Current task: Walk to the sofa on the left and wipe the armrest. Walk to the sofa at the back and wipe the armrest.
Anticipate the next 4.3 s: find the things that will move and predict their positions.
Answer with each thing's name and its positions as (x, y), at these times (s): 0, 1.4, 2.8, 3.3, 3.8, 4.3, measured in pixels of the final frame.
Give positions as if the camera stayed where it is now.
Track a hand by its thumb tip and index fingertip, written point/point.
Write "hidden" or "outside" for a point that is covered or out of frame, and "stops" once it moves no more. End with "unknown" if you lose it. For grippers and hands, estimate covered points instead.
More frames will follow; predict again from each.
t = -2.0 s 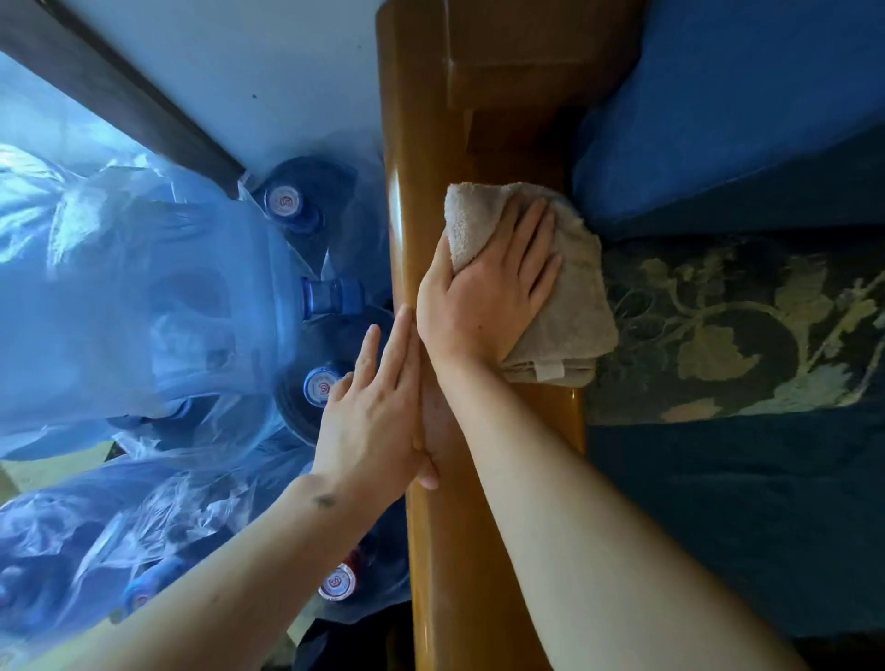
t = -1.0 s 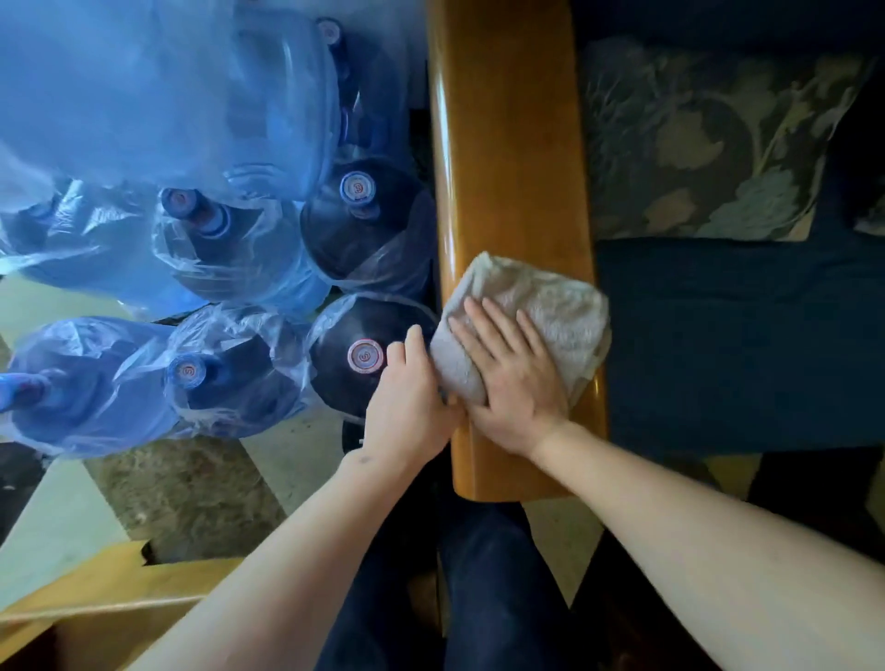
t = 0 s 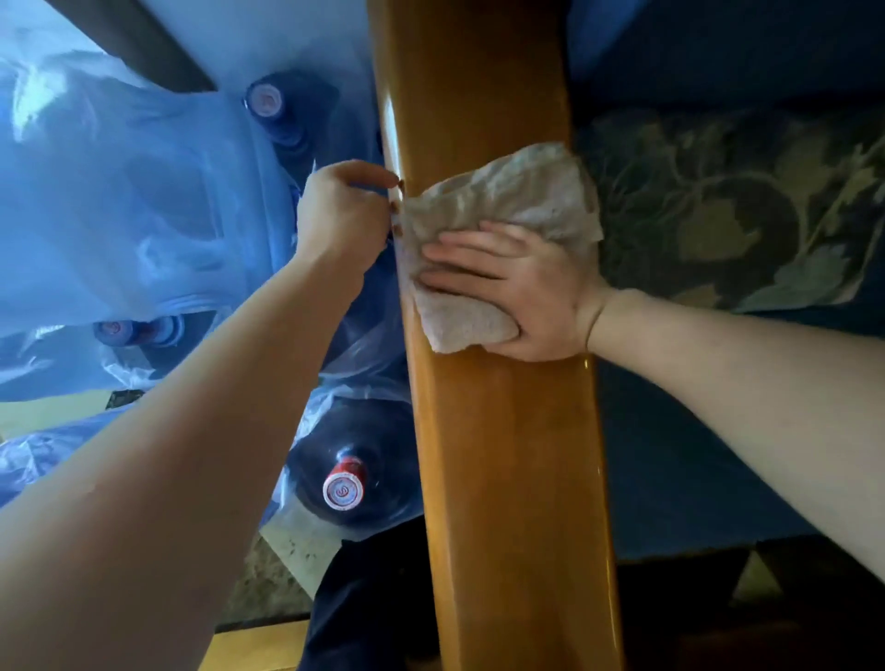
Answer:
beige folded towel: (498, 238) (533, 529) outside outside outside outside
left hand: (367, 218)/(396, 183) (444, 600)/(430, 534) outside outside outside outside
right hand: (464, 332)/(426, 264) (450, 568)/(473, 491) unknown

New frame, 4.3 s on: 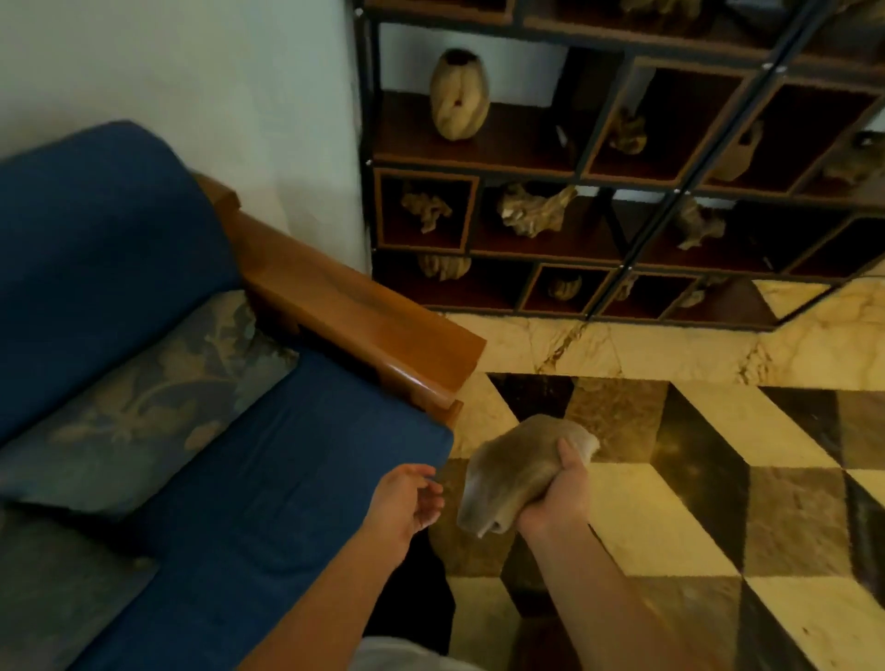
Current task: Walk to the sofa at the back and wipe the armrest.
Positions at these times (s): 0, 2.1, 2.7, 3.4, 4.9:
beige folded towel: (521, 468) (289, 243) (270, 251) (409, 336) (268, 227)
left hand: (417, 488)/(434, 478) (311, 304)/(249, 270) (309, 307)/(249, 282) (362, 348)/(347, 348) (307, 288)/(260, 269)
right hand: (550, 435)/(536, 455) (260, 240)/(279, 226) (239, 267)/(232, 250) (416, 372)/(385, 358) (241, 242)/(238, 220)

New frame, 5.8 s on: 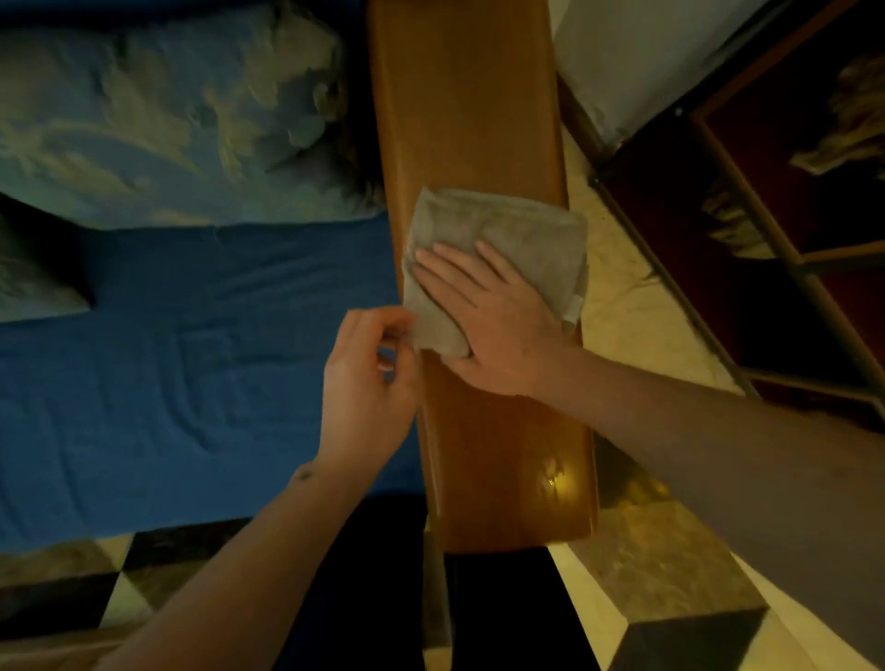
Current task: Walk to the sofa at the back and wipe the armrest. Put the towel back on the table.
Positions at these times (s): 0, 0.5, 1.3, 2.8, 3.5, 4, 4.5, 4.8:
beige folded towel: (498, 267) (530, 485) (482, 62) (539, 529) outside outside hidden hidden
left hand: (405, 340)/(415, 321) (453, 510)/(435, 522) (409, 76)/(415, 40) (461, 593)/(440, 528) unknown
right hand: (435, 340)/(424, 259) (469, 542)/(460, 468) (427, 134)/(410, 68) (466, 602)/(451, 515) unknown

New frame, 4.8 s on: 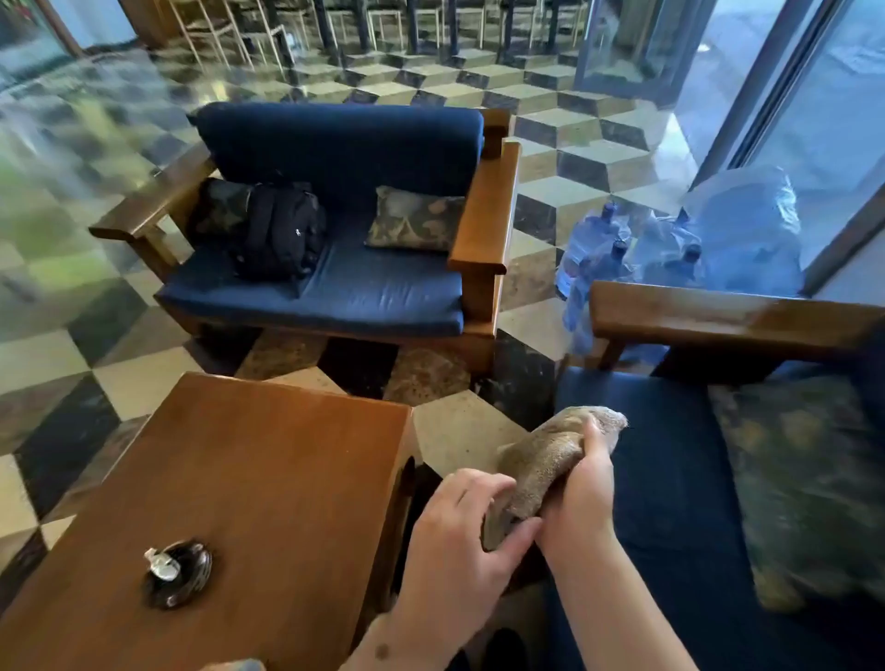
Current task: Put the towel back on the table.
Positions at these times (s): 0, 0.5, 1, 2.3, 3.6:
beige folded towel: (545, 465) (440, 307) (334, 268) (264, 373) (270, 409)
left hand: (539, 518)/(518, 488) (418, 315)/(417, 318) (327, 286)/(329, 287) (286, 375)/(286, 373) (293, 402)/(307, 409)
right hand: (591, 421)/(543, 426) (448, 300)/(449, 308) (344, 269)/(347, 272) (254, 370)/(257, 370) (254, 389)/(253, 390)

